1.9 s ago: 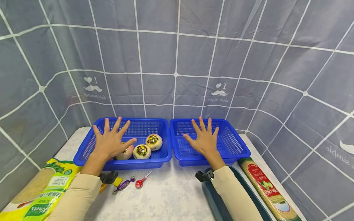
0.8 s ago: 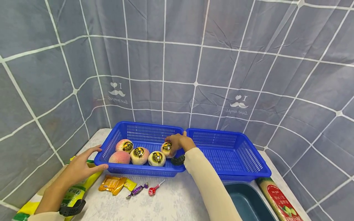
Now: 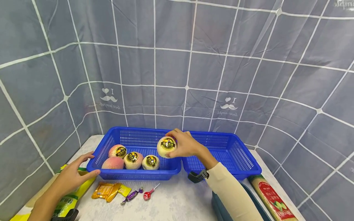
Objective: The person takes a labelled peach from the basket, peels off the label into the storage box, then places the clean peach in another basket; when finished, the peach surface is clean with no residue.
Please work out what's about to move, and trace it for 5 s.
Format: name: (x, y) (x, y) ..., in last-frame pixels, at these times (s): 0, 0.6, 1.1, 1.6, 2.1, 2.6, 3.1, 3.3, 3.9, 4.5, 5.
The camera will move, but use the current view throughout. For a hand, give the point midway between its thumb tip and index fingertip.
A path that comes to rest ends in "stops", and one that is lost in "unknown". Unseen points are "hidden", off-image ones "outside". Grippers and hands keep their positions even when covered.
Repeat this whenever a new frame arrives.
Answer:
pink and yellow peach: (167, 147) (179, 197) (177, 203) (178, 203) (178, 204) (178, 204) (178, 204) (178, 205) (178, 202) stops
black and gold label: (168, 144) (178, 196) (177, 200) (177, 200) (178, 202) (178, 202) (178, 204) (178, 204) (225, 198) (222, 203) (222, 202)
left hand: (95, 163) (95, 163) (95, 163) (96, 161) (165, 203) (176, 204) stops
right hand: (164, 148) (175, 200) (174, 203) (175, 197) (178, 195) (178, 196) (181, 200) (181, 201) (226, 193) (222, 198) (225, 200)

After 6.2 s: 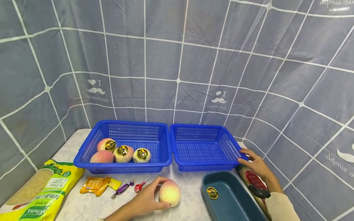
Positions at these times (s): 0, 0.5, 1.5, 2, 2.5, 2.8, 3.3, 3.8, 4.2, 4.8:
pink and yellow peach: (170, 193) (184, 181) (197, 151) (195, 158) (188, 158) stops
pale yellow peach: (142, 156) (142, 156) (142, 156) (142, 156) (142, 156) (142, 156) (142, 156) (142, 156) (141, 156) (147, 145)
black and gold label: (142, 153) (142, 153) (142, 153) (142, 153) (142, 153) (142, 153) (142, 153) (142, 153) (142, 154) (149, 142)
left hand: (168, 194) (181, 178) (195, 149) (193, 157) (189, 145) (148, 136) (81, 157) stops
right hand: (238, 156) (239, 156) (239, 156) (239, 156) (240, 156) (239, 156) (202, 131) (144, 139) (138, 157) (146, 145)

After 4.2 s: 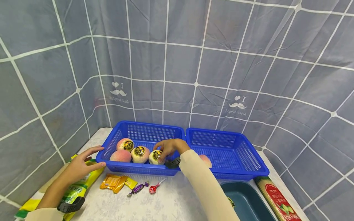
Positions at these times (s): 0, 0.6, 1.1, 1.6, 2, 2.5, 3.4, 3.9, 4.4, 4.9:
pale yellow peach: (157, 158) (164, 147) (186, 184) (184, 207) (183, 206) (183, 208) (184, 206) stops
black and gold label: (158, 155) (165, 144) (188, 182) (185, 205) (183, 204) (185, 207) (186, 205) (193, 208) (240, 200) (241, 201)
left hand: (102, 156) (103, 155) (102, 155) (103, 155) (102, 155) (138, 178) (181, 207) (181, 206) stops
right hand: (154, 158) (162, 147) (182, 183) (181, 207) (182, 203) (182, 202) (188, 201) (198, 202) (241, 195) (242, 195)

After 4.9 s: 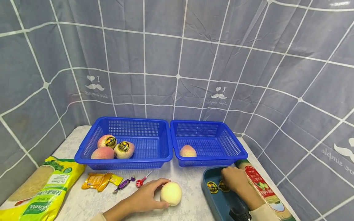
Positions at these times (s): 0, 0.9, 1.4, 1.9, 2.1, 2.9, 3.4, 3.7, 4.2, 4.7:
pale yellow peach: (171, 194) (171, 194) (171, 194) (171, 194) (171, 195) (185, 158) (197, 126) (197, 129) (192, 138) (191, 142)
left hand: (169, 195) (169, 195) (169, 195) (169, 195) (169, 195) (184, 158) (195, 125) (196, 128) (191, 139) (188, 143)
right hand: (225, 179) (221, 179) (233, 148) (239, 153) stops

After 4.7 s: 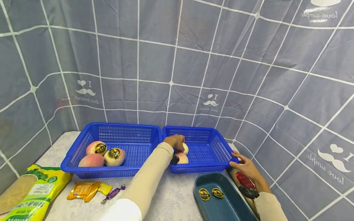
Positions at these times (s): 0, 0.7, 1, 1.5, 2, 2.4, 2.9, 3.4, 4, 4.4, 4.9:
pink and yellow peach: (114, 157) (114, 157) (114, 157) (114, 157) (114, 157) (114, 158) (117, 157) (135, 155) (165, 204) stops
black and gold label: (114, 153) (114, 153) (114, 153) (114, 153) (114, 153) (114, 154) (117, 153) (137, 151) (166, 201) (169, 198) (169, 198)
left hand: (181, 149) (163, 135) (108, 142) (70, 160) (69, 162) (69, 163) (68, 162) (69, 161) (69, 161) (70, 161) (114, 172)
right hand: (230, 159) (231, 159) (235, 151) (192, 116) (127, 133) (109, 154) (111, 157) (131, 157) (161, 206) (164, 202) (168, 194)

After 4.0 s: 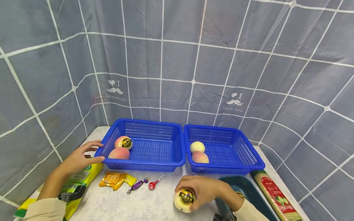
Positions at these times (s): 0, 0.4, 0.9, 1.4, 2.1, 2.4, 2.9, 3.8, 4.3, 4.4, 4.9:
black and gold label: (186, 197) (190, 195) (189, 195) (189, 195) (188, 194) (188, 193) (228, 190) (233, 212) stops
left hand: (101, 152) (102, 152) (139, 165) (184, 199) stops
right hand: (181, 202) (184, 198) (188, 191) (190, 191) (189, 190) (190, 190) (231, 188) (230, 207) (227, 200) (227, 185) (251, 154)

